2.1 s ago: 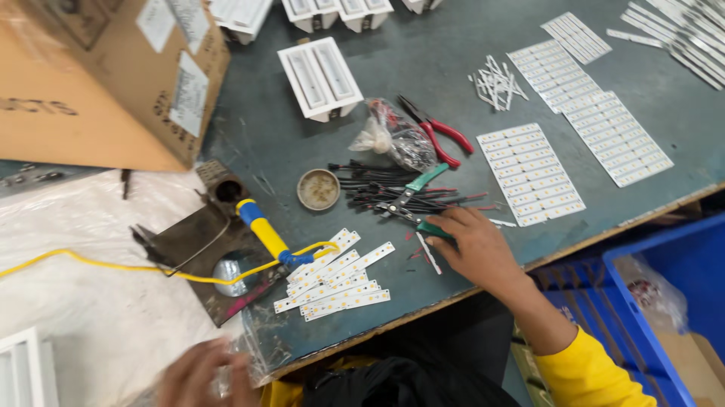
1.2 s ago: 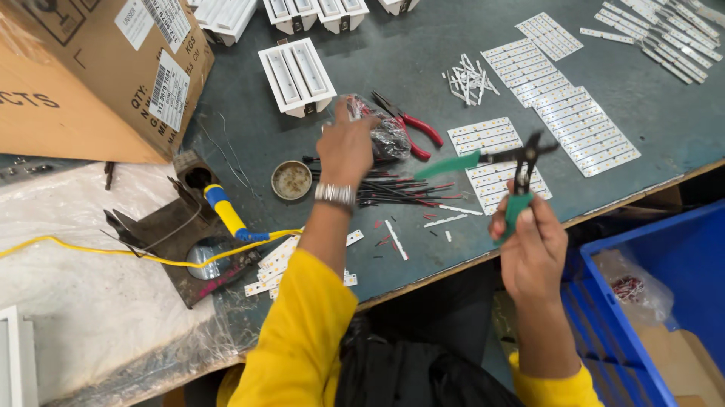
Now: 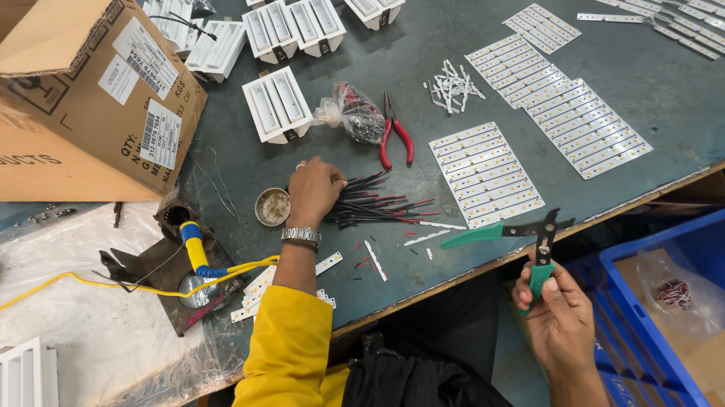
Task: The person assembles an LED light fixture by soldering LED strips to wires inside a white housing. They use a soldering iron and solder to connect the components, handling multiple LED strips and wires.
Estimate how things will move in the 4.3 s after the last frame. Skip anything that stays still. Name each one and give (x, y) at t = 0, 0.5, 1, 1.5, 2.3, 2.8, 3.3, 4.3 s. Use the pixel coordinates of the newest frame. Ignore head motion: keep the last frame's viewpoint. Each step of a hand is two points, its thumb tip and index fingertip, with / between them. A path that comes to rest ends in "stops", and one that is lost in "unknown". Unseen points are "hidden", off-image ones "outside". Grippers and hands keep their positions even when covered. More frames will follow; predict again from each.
green-handled wire stripper: (530, 242) (530, 239) (518, 239) (508, 240) (520, 243) (509, 224) (428, 113) (377, 130)
small bunch of black wires: (356, 182) (364, 180) (365, 180) (362, 178) (344, 149) (202, 208) (183, 393) (280, 380)
large bundle of black wires: (374, 209) (374, 209) (374, 209) (374, 209) (374, 209) (374, 209) (374, 209) (356, 231)
left hand: (350, 179)/(345, 175) (363, 170)/(361, 170) (372, 182)/(360, 172) (372, 178)/(368, 173) (344, 153)/(354, 137) (250, 191)/(239, 166) (195, 351)/(201, 330) (295, 380)/(315, 365)
right hand: (550, 279)/(533, 255) (550, 277)/(534, 254) (538, 277)/(524, 254) (528, 278)/(514, 255) (539, 281)/(524, 258) (530, 262)/(516, 238) (465, 121)/(456, 106) (405, 246)/(390, 224)

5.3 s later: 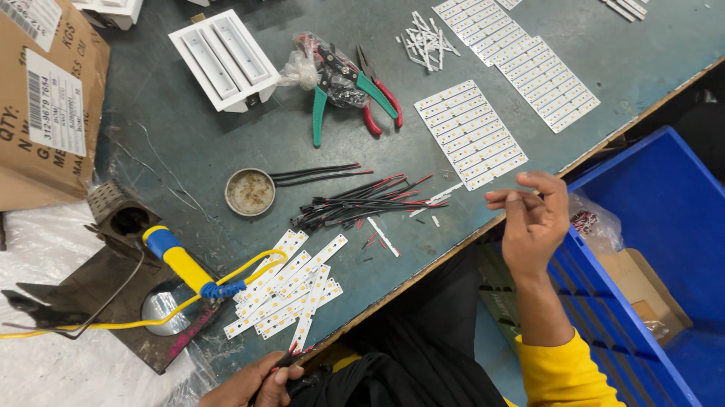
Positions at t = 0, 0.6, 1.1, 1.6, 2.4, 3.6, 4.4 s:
small bunch of black wires: (283, 362) (304, 355) (298, 330) (356, 261) (357, 256) outside outside
black connector wire with red tip: hidden hidden hidden hidden hidden (286, 289) outside
left hand: (281, 369)/(283, 349) (299, 362)/(300, 348) (304, 336)/(311, 324) (356, 253)/(370, 253) (359, 267)/(373, 260) outside outside/(116, 381)
right hand: (512, 194)/(519, 181) (377, 257)/(358, 229) (376, 243)/(362, 227) (375, 281)/(363, 274) (369, 290)/(365, 282) (311, 297)/(298, 287) (262, 402)/(255, 403)

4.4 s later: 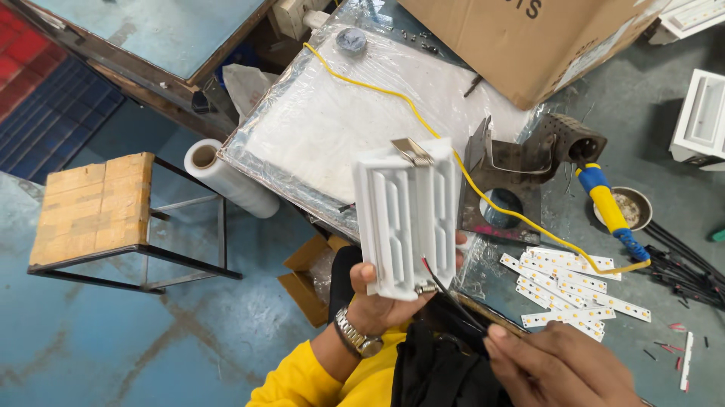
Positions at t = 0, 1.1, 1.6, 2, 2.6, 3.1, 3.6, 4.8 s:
white light fixture housing: (408, 220) (410, 223) (404, 226) (435, 239) (361, 235) (304, 237) (309, 236) (382, 234)
black connector wire with red tip: (453, 298) (418, 303) (423, 298) (435, 297) (332, 274) (276, 261) (291, 248) (377, 252)
black connector wire with red tip: hidden hidden hidden hidden hidden hidden (393, 190) (494, 232)
left hand: (368, 271)/(438, 219) (382, 290)/(450, 213) (383, 304)/(439, 213) (403, 315)/(463, 240) (324, 311)/(392, 250) (270, 288)/(339, 230) (273, 276)/(340, 229) (352, 278)/(420, 228)
right hand: (491, 335)/(504, 331) (448, 343)/(456, 330) (463, 337)/(474, 327) (427, 327)/(423, 308) (289, 335)/(257, 305) (399, 183)/(394, 177) (407, 182)/(407, 181) (520, 249)/(541, 243)

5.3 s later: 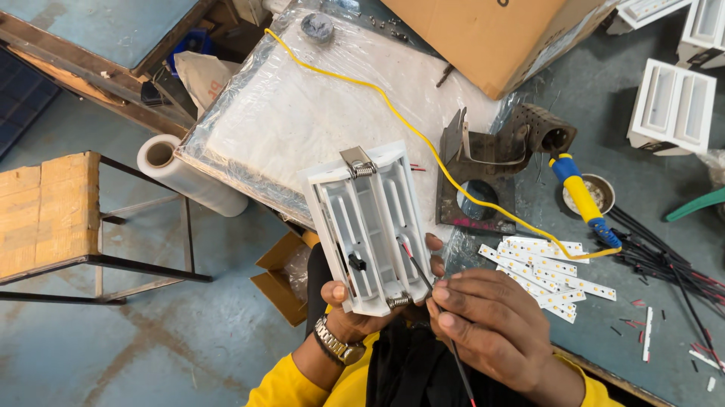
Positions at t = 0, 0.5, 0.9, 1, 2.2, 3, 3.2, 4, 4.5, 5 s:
white light fixture housing: (368, 231) (365, 230) (354, 234) (353, 235) (350, 246) (381, 245) (397, 257) (412, 262) (417, 267) (386, 203)
black connector wire with red tip: (357, 262) (350, 267) (345, 285) (344, 286) (342, 302) (363, 271) (388, 289) (414, 299) (421, 308) (321, 225)
black connector wire with red tip: (436, 303) (432, 300) (435, 295) (434, 296) (442, 320) (456, 322) (469, 320) (467, 291) (454, 287) (332, 184)
left hand: (338, 289)/(418, 229) (339, 290)/(407, 221) (330, 301)/(400, 232) (329, 301)/(397, 231) (329, 316)/(392, 238) (349, 306)/(401, 267) (364, 315)/(408, 278) (387, 328)/(426, 286) (391, 335)/(427, 294) (372, 265)/(351, 188)
right hand: (426, 304)/(445, 310) (412, 303)/(430, 307) (410, 309)/(428, 308) (408, 314)/(424, 311) (407, 309)/(423, 306) (420, 283)/(435, 276) (430, 284)/(446, 278) (476, 329)/(485, 326) (448, 299)/(452, 289) (455, 276)/(455, 263)

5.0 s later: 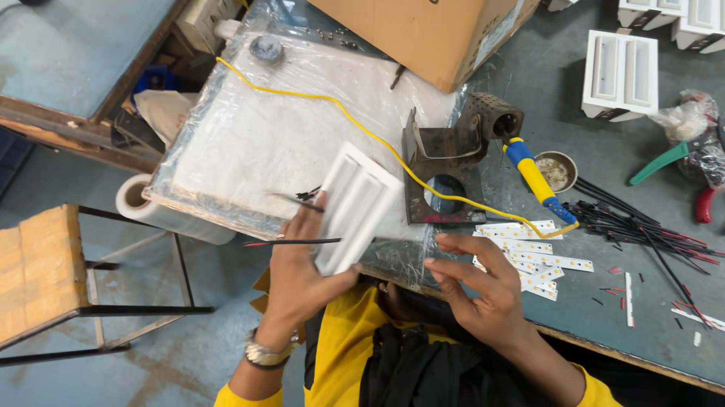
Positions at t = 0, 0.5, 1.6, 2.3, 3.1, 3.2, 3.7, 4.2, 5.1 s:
black connector wire with red tip: (297, 242) (359, 215) (375, 233) (378, 241) (377, 242) (372, 244) (379, 235) (392, 245) (396, 249)
black connector wire with red tip: (297, 200) (364, 193) (348, 186) stops
round metal flux tin: (554, 173) (554, 173) (554, 173) (554, 173) (554, 173) (554, 176) outside (428, 255) (400, 241)
left hand: (355, 273)/(321, 200) (363, 260)/(349, 190) (391, 252)/(399, 230) (393, 260)/(395, 252) (390, 262)/(397, 247) (386, 260)/(391, 246) (378, 240)/(379, 237) (389, 251)/(390, 255) (398, 252)/(391, 255)
right hand: (436, 271)/(432, 259) (394, 246)/(391, 225) (401, 253)/(405, 241) (408, 253)/(411, 245) (545, 203)/(594, 141) (527, 196)/(577, 132) (667, 225)/outside (445, 289)/(474, 212) (428, 286)/(436, 218)

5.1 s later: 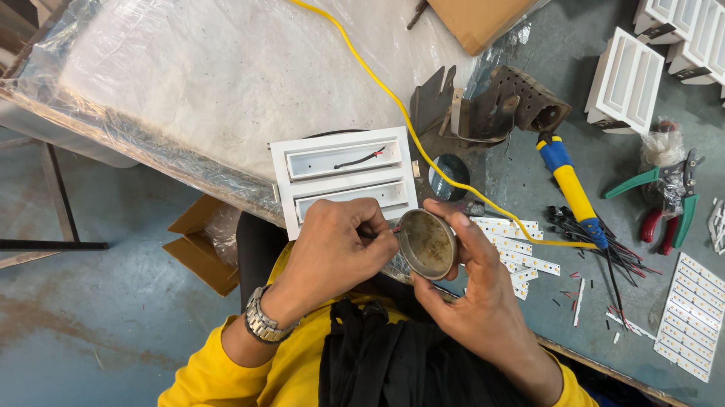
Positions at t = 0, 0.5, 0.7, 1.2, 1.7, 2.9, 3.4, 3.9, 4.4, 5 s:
black connector wire with red tip: (387, 231) (389, 229) (390, 229) (391, 225) (392, 224) (390, 222) (395, 222) (365, 233) (341, 237) (327, 233)
round metal flux tin: (427, 243) (426, 245) (428, 243) (435, 236) (430, 238) (431, 243) (477, 254) (611, 253) (586, 234) (586, 234)
white LED strip: (510, 289) (510, 289) (510, 289) (510, 289) (510, 289) (510, 289) (510, 289) (510, 289) (510, 289) (495, 289)
left hand: (390, 236)/(378, 236) (391, 234)/(380, 234) (389, 235)/(379, 236) (391, 232)/(380, 233) (390, 232)/(381, 231) (392, 227)/(382, 226) (394, 229)/(392, 221) (382, 250)/(382, 243) (359, 259)/(354, 258) (330, 255)/(327, 246)
right hand: (415, 276)/(458, 213) (414, 276)/(452, 215) (414, 274)/(455, 212) (417, 271)/(485, 195) (414, 274)/(476, 199) (414, 276)/(474, 203) (447, 291)/(519, 219) (573, 260)/(640, 238) (535, 297)/(540, 286) (506, 299)/(505, 282)

